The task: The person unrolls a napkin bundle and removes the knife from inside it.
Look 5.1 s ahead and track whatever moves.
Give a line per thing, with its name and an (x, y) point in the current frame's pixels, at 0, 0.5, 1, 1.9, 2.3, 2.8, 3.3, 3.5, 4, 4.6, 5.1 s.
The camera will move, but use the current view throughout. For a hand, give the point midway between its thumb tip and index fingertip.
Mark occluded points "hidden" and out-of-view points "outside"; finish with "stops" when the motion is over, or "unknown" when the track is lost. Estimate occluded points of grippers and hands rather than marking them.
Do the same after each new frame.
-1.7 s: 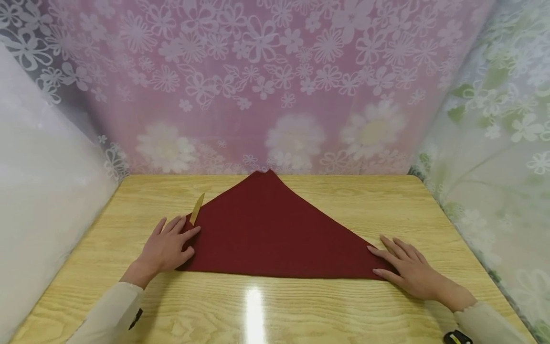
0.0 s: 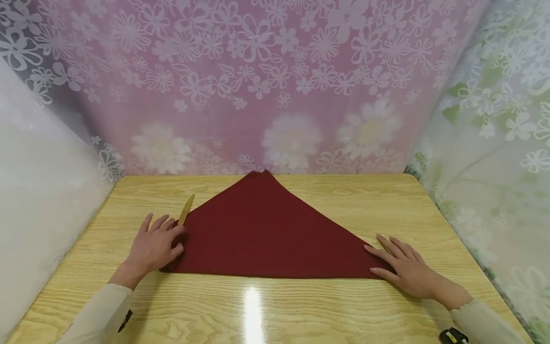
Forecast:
gold table knife: (180, 225) (180, 223) (176, 225) (167, 224) (163, 225) stops
left hand: (189, 236) (187, 236) (183, 238) (171, 238) (162, 240) (162, 240) (162, 249) (161, 255) (158, 256) (154, 257) (144, 254)

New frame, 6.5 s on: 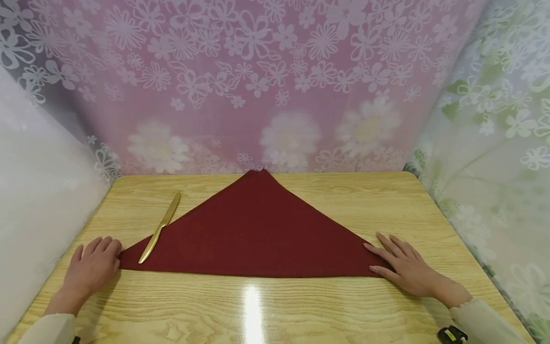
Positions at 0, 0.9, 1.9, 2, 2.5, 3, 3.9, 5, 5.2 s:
gold table knife: (161, 226) (161, 226) (161, 226) (161, 226) (161, 226) (161, 227) (160, 228) (161, 223) (171, 216)
left hand: (126, 258) (130, 250) (158, 241) (158, 241) (159, 237) (161, 238) (163, 244) (162, 240) (169, 232)

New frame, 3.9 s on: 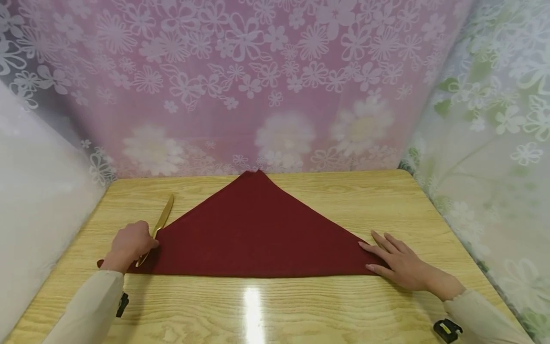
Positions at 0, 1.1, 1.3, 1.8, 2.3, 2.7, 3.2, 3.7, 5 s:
gold table knife: (156, 230) (156, 225) (165, 218) (195, 203) (244, 187) (276, 186) (316, 188) (339, 201) (341, 199)
left hand: (158, 246) (157, 242) (164, 234) (196, 214) (238, 199) (274, 193) (312, 193) (330, 203) (330, 201)

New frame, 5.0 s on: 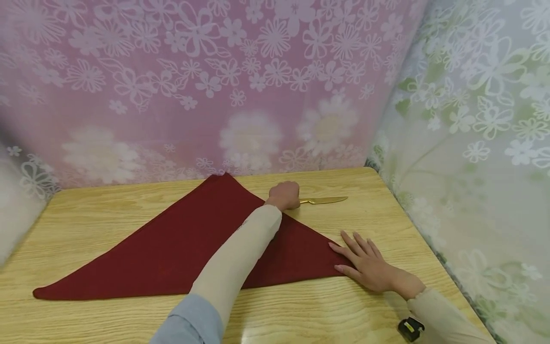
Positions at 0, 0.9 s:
left hand: (300, 202) (256, 190)

